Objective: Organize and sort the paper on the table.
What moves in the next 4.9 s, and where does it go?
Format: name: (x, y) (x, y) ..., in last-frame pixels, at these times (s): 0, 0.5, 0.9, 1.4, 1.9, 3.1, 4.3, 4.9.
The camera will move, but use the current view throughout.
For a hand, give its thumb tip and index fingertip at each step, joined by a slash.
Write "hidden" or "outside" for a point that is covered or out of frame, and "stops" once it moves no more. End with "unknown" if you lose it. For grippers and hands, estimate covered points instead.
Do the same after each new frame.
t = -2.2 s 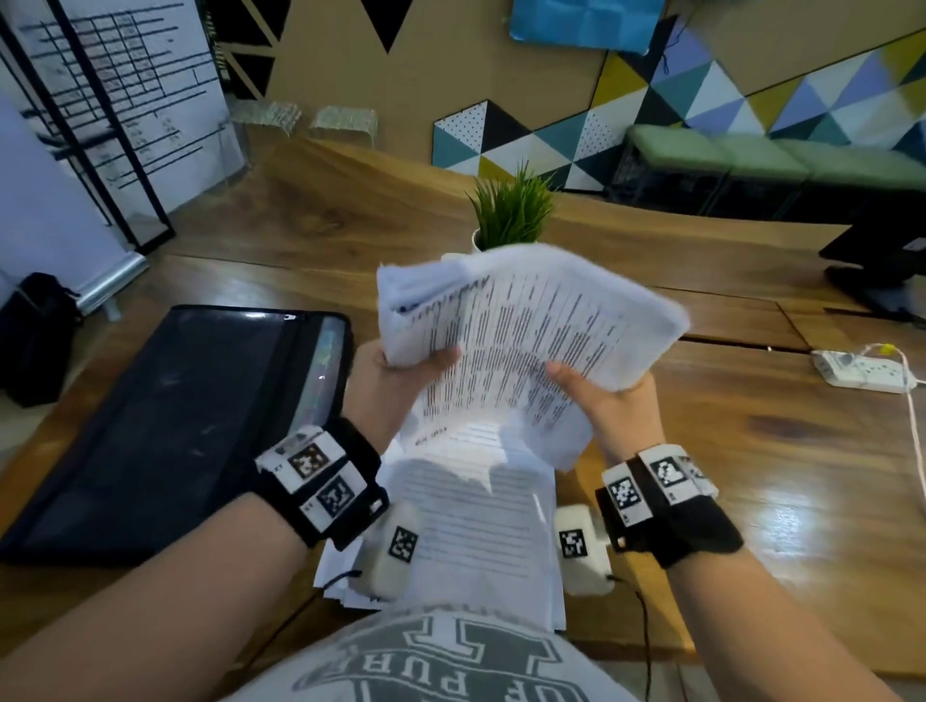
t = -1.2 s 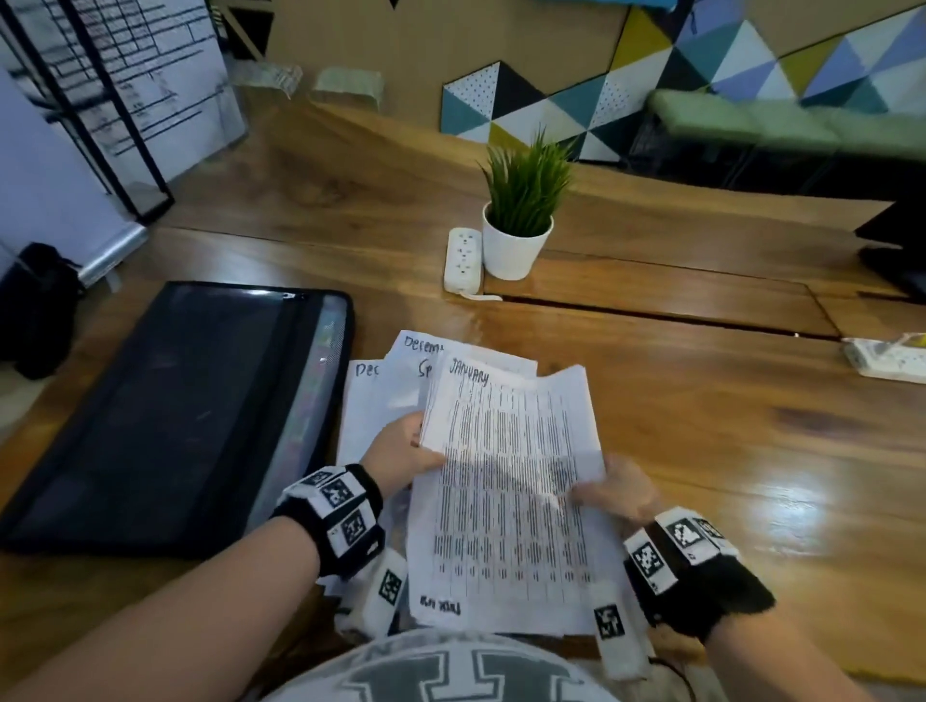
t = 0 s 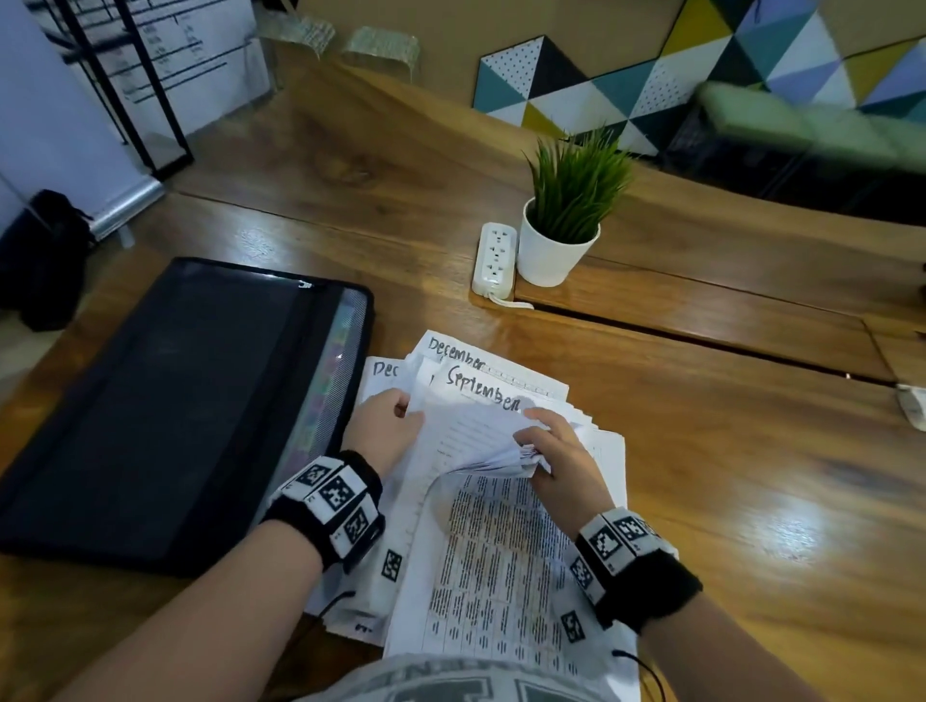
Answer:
loose paper pile with December sheets: (441, 405) (439, 412) (444, 414) (434, 412) (432, 413) (433, 401) (434, 400) (425, 395)
left hand: (416, 409)/(416, 415) (450, 412)/(455, 421) (431, 392)/(443, 416) (414, 412)/(413, 404) (409, 405)/(413, 404) (446, 424)/(447, 409) (408, 417)/(420, 412) (444, 429)/(447, 431)
right hand: (538, 469)/(514, 448) (531, 451)/(510, 442) (545, 469)/(518, 449) (534, 462)/(510, 442) (535, 459)/(512, 437) (535, 456)/(501, 440) (538, 456)/(501, 440) (546, 465)/(509, 449)

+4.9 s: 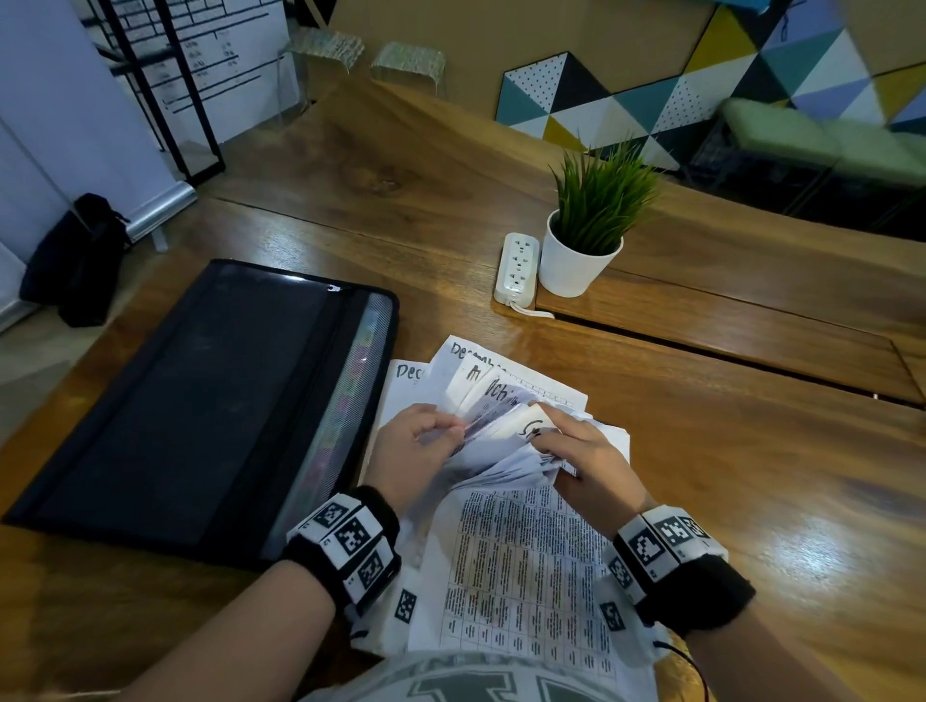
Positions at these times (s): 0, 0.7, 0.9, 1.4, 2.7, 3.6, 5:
loose paper pile with December sheets: (449, 398) (462, 397) (453, 378) (429, 401) (429, 401) (429, 401) (440, 401)
sheet headed August: hidden (471, 426) (463, 411) (452, 402) (326, 283) (480, 413) hidden
left hand: (466, 432)/(469, 434) (443, 404)/(445, 402) (430, 380)/(433, 373) (415, 368)/(413, 366) (217, 216)/(205, 240) (443, 440)/(445, 456) (447, 410)/(456, 418)
right hand: (566, 472)/(529, 454) (555, 459)/(528, 438) (560, 454)/(532, 432) (552, 449)/(531, 420) (567, 453)/(545, 432) (539, 431)/(530, 426) (540, 459)/(528, 452)

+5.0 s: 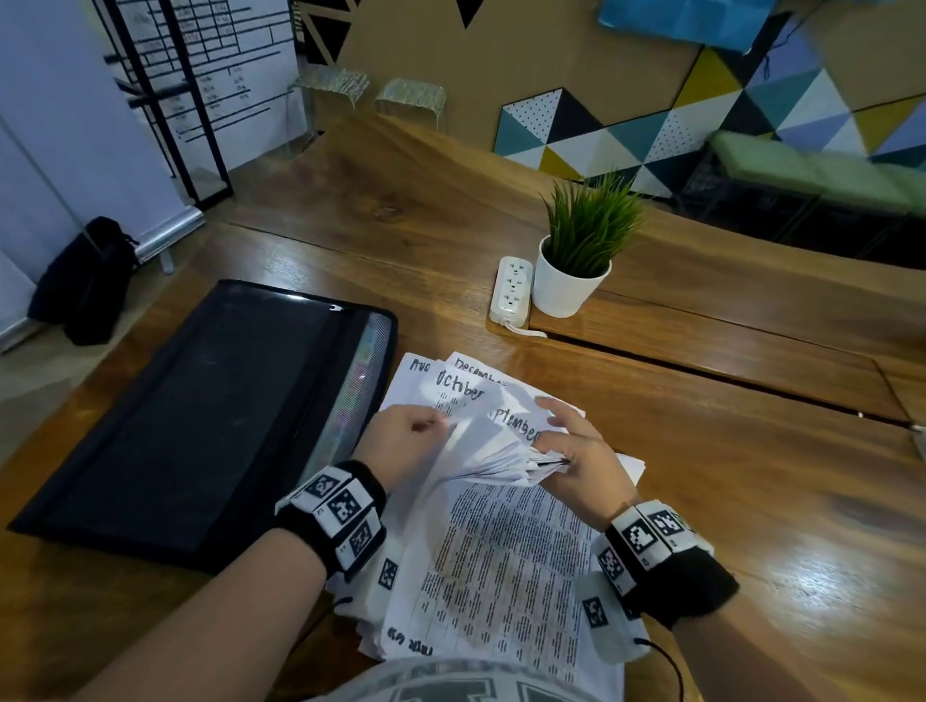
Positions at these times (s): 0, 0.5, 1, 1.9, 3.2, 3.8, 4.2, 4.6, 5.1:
paper stack headed January: (506, 553) (509, 552) (502, 557) (499, 557) (509, 572) (570, 570) (523, 548) (512, 529) (529, 547)
loose paper pile with December sheets: (434, 412) (442, 417) (448, 408) (433, 433) stops
sheet headed August: (417, 379) (417, 379) (417, 379) (466, 417) (282, 312) (480, 501) hidden hidden hidden
left hand: (442, 425)/(451, 432) (421, 409)/(418, 405) (454, 435)/(466, 451) (427, 410)/(414, 385) (217, 297)/(213, 293) (470, 470)/(467, 473) (490, 483)/(491, 475) (451, 498)/(467, 481) (472, 505)/(476, 457)
right hand: (532, 472)/(519, 464) (521, 472)/(523, 477) (516, 472)/(505, 458) (539, 482)/(533, 476) (572, 477)/(547, 464) (636, 466)/(610, 451) (553, 450)/(544, 430) (601, 489)/(644, 454) (592, 563)/(612, 528)

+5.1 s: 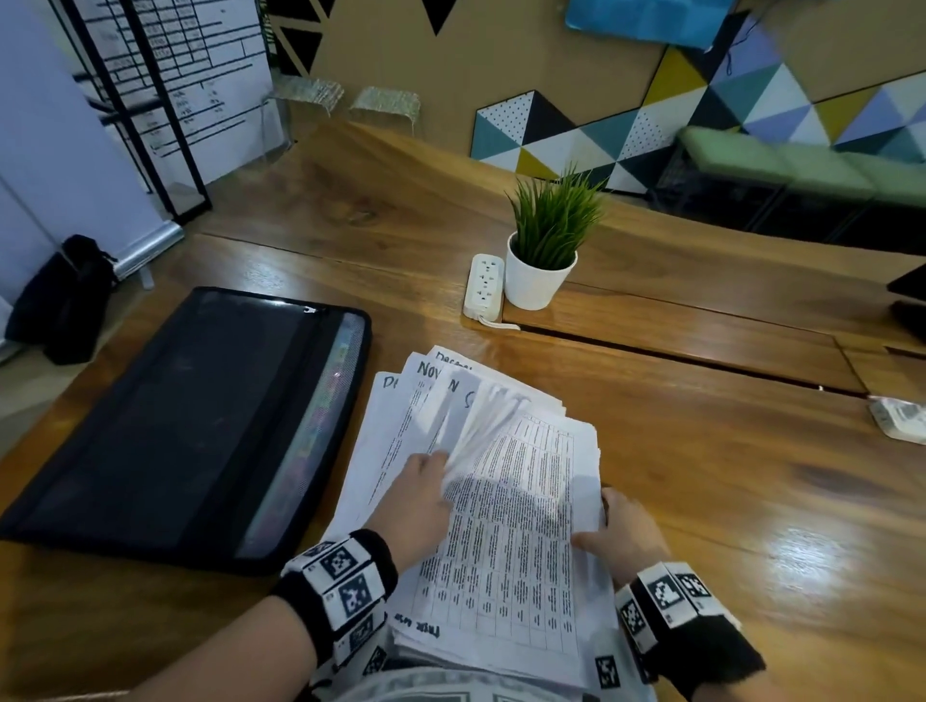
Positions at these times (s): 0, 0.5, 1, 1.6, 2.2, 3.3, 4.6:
paper stack headed January: (506, 528) (496, 525) (486, 539) stops
loose paper pile with December sheets: (398, 427) (398, 427) (398, 427) (456, 422) (446, 411) (407, 401) (402, 400)
sheet headed September: hidden hidden hidden hidden hidden (460, 404) (270, 315)
sheet headed October: hidden hidden hidden hidden (453, 401) hidden (492, 394)
left hand: (449, 491)/(452, 445) (445, 476)/(447, 445) (445, 455)/(446, 480) (424, 440)/(422, 438) (443, 437)/(448, 393) (448, 450)/(436, 450) (183, 256)/(185, 254)
right hand: (568, 540)/(587, 507) (563, 476)/(609, 413) (511, 448)/(508, 414) (533, 486)/(515, 462) (528, 475)/(514, 459) (530, 477)/(511, 455) (504, 450)/(500, 433)

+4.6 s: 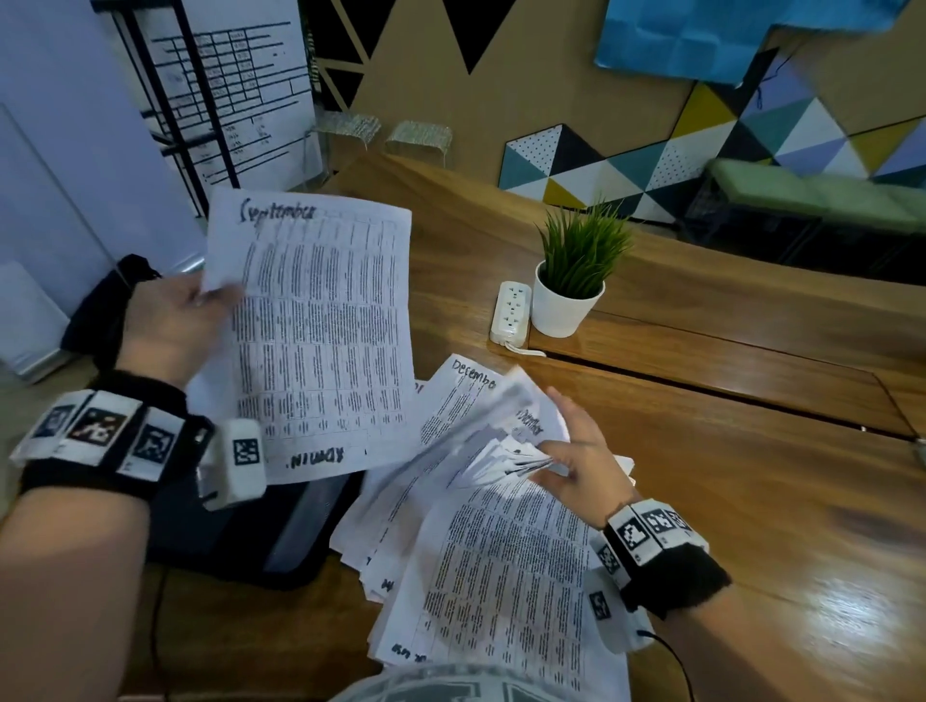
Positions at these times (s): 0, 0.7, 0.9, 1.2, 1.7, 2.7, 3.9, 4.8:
paper stack headed January: (506, 572) (557, 601) (525, 570) (506, 556) (499, 569) (495, 562) (490, 565) (503, 589)
loose paper pile with December sheets: (420, 470) (420, 470) (420, 470) (420, 470) (460, 433) (495, 406) (506, 407) (506, 407)
sheet headed September: (311, 336) (458, 462) (480, 433) hidden hidden hidden hidden hidden
sheet headed October: (518, 420) hidden hidden hidden hidden (463, 416) (471, 412) (370, 290)
left hand: (238, 280)/(239, 278) (428, 430)/(422, 447) (462, 461)/(459, 480) (478, 495)/(480, 479) (436, 421)/(422, 415) (426, 435)/(418, 416) (442, 429)/(436, 420) (295, 253)/(292, 279)
right hand: (529, 477)/(525, 460) (618, 511)/(610, 505) (561, 470)/(545, 451) (523, 462)/(528, 427) (552, 498)/(537, 491) (541, 484)/(513, 464) (545, 493)/(515, 466) (611, 514)/(576, 513)

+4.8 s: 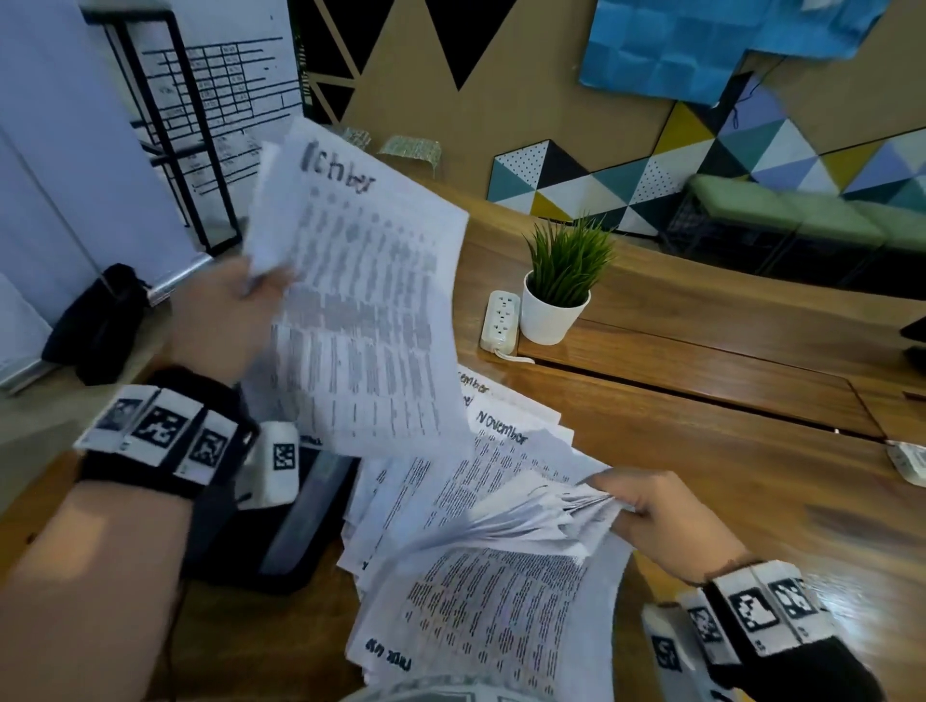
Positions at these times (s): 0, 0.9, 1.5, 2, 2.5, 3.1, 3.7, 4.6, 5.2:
paper stack headed January: (495, 586) (508, 574) (517, 555) (509, 536) (507, 519) (501, 482) (525, 429) (532, 474) (551, 370)
loose paper pile with December sheets: (449, 485) (449, 485) (443, 433) (438, 424) (484, 494) (503, 330) (520, 323) (530, 336) (564, 194)
sheet headed October: (365, 297) (492, 458) hidden hidden hidden hidden hidden hidden hidden
left hand: (293, 261)/(289, 287) (468, 489)/(490, 486) (427, 481)/(432, 483) (455, 452)/(403, 448) (461, 481)/(433, 480) (451, 485)/(435, 455) (450, 373)/(438, 349) (472, 379)/(458, 359) (466, 253)/(464, 244)
right hand: (598, 511)/(564, 511) (562, 480)/(546, 467) (554, 472)/(552, 439) (536, 455)/(558, 412) (550, 529)/(579, 541) (572, 507)/(577, 481) (563, 442)/(578, 418) (600, 404)/(603, 328) (671, 473)/(665, 331)

